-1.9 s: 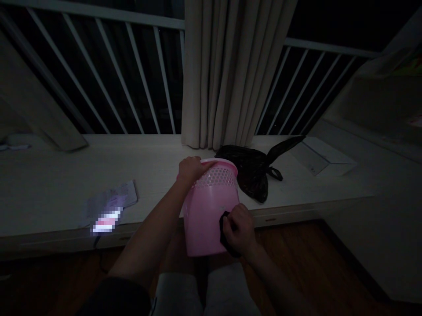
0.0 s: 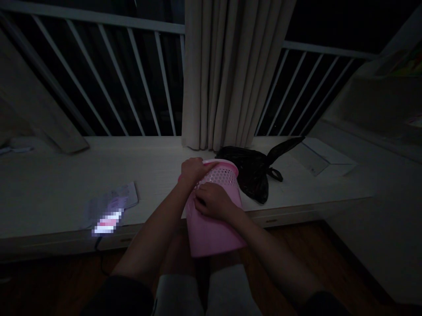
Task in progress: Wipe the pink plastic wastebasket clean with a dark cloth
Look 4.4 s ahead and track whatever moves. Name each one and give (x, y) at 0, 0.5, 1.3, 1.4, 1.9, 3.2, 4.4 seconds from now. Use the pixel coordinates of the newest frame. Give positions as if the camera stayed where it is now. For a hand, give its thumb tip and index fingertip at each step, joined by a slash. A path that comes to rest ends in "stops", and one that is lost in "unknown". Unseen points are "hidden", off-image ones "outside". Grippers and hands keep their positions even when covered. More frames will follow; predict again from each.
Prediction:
dark cloth: (201, 201) (222, 193) (232, 216) (230, 218) (220, 205) (224, 228) (226, 195)
right hand: (196, 200)/(197, 201) (219, 190)/(222, 198) (232, 208)/(234, 218) (230, 210)/(232, 220) (217, 198)/(221, 205) (221, 223)/(224, 232) (224, 189)/(226, 196)

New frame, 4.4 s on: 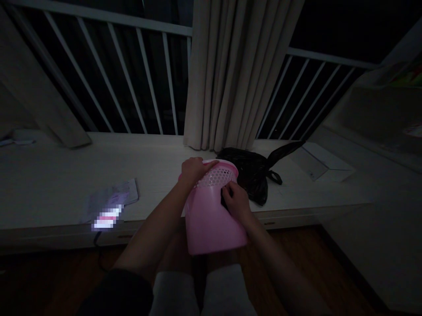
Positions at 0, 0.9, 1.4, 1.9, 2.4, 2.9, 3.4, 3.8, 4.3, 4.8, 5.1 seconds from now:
dark cloth: (226, 195) (234, 230) (219, 207) (231, 190) (241, 208) (235, 221) (228, 202) (229, 188) (239, 203) (235, 225) (227, 209)
left hand: (217, 162)/(200, 165) (225, 161)/(205, 164) (229, 159)/(209, 162) (233, 160)/(214, 162) (228, 160)/(208, 163) (226, 160)/(205, 163) stops
right hand: (224, 189)/(226, 196) (232, 221)/(236, 232) (215, 204)/(218, 210) (228, 184)/(231, 190) (241, 196)/(242, 205) (234, 211)/(238, 220) (225, 195)/(230, 202) (227, 180)/(230, 187) (239, 191)/(241, 200) (235, 214)/(240, 224) (224, 202)/(230, 209)

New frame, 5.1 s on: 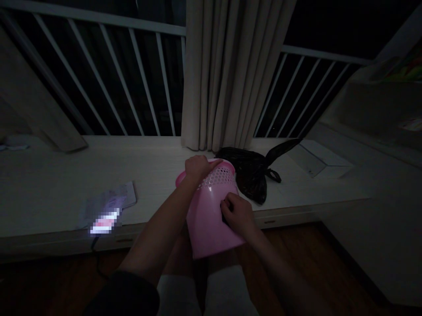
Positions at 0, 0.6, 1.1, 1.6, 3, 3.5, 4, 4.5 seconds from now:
dark cloth: (226, 209) (232, 195) (234, 219) (221, 200) (211, 199) (227, 191) (229, 218) (210, 197)
right hand: (223, 202)/(229, 209) (231, 185)/(234, 192) (234, 208)/(239, 218) (217, 196)/(224, 201) (208, 197)/(212, 202) (226, 183)/(230, 191) (226, 209)/(232, 218) (206, 195)/(210, 200)

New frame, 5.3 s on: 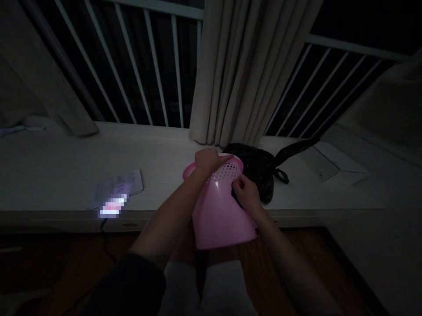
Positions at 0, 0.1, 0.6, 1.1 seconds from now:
dark cloth: (235, 189) (241, 193) (238, 216) (219, 191)
right hand: (235, 182)/(239, 188) (240, 185)/(243, 192) (237, 205)/(242, 215) (217, 189)/(220, 195)

